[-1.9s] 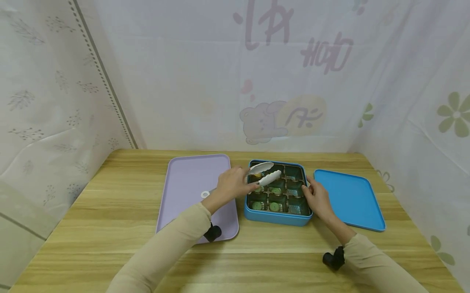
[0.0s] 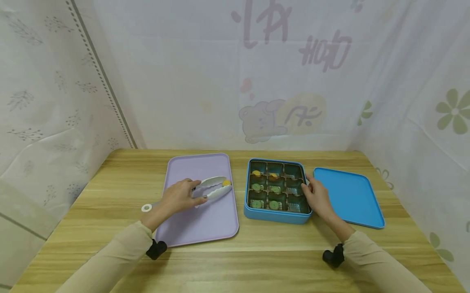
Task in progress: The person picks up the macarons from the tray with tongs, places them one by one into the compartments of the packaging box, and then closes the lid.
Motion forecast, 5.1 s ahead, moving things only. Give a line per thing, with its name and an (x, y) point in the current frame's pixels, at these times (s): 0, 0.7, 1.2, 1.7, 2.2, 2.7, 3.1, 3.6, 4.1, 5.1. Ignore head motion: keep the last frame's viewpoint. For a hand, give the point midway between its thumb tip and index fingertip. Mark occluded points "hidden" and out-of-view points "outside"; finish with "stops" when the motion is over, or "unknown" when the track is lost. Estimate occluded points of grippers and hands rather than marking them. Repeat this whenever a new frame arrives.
white and steel tongs: (197, 194) (195, 196) (202, 183) (239, 173) (261, 174) (265, 176) (266, 176) (264, 177) (235, 180) (128, 204)
yellow macaron: (226, 183) (225, 184) (232, 171) (267, 163) (288, 168) (291, 171) (291, 173) (290, 175) stops
left hand: (196, 192) (195, 192) (203, 182) (239, 172) (263, 173) (267, 177) (268, 179) (265, 177) (238, 175) (131, 194)

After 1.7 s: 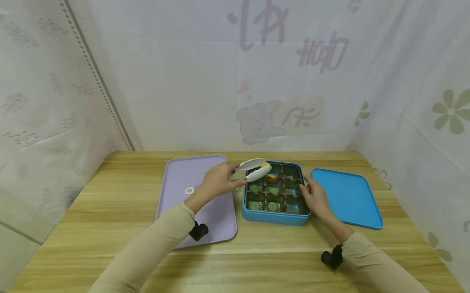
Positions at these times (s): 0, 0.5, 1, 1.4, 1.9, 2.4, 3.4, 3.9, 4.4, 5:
white and steel tongs: (236, 175) (259, 175) (263, 177) (264, 178) (262, 178) (233, 181) (125, 207) (114, 209) (116, 211) (120, 213)
yellow macaron: (265, 164) (286, 169) (289, 172) (289, 174) (288, 176) stops
left hand: (237, 174) (261, 175) (265, 178) (266, 180) (263, 178) (235, 176) (128, 196) (113, 200) (112, 197) (231, 190)
right hand: (297, 180) (298, 181) (298, 180) (297, 180) (297, 180) (297, 180) (297, 180) (297, 181) (297, 180) (326, 184)

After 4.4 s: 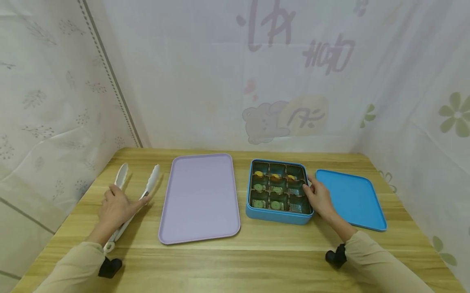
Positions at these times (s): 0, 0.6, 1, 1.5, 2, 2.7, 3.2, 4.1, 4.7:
blue square box lid: (350, 199) (350, 199) (350, 199) (350, 199) (349, 198) (361, 199) (353, 184) (337, 183) (306, 185)
left hand: (122, 191) (236, 187) (315, 217) (326, 206) (322, 198) (330, 196) (319, 187) (283, 175) (263, 172)
right hand: (301, 180) (330, 184) (376, 202) (377, 211) (378, 213) (390, 216) (383, 195) (359, 184) (335, 184)

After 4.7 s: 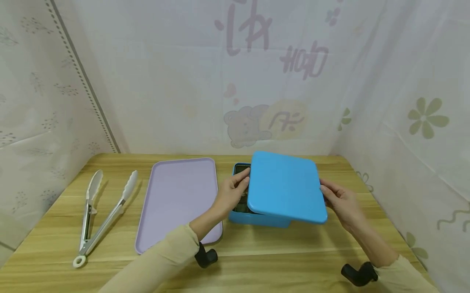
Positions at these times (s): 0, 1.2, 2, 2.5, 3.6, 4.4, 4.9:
blue square box lid: (286, 186) (262, 185) (262, 186) stops
left hand: (244, 174) (230, 182) (229, 183) (229, 183) (228, 183) (225, 169) (227, 170)
right hand: (315, 184) (285, 184) (283, 185) (283, 184) (281, 185) (285, 176) (283, 177)

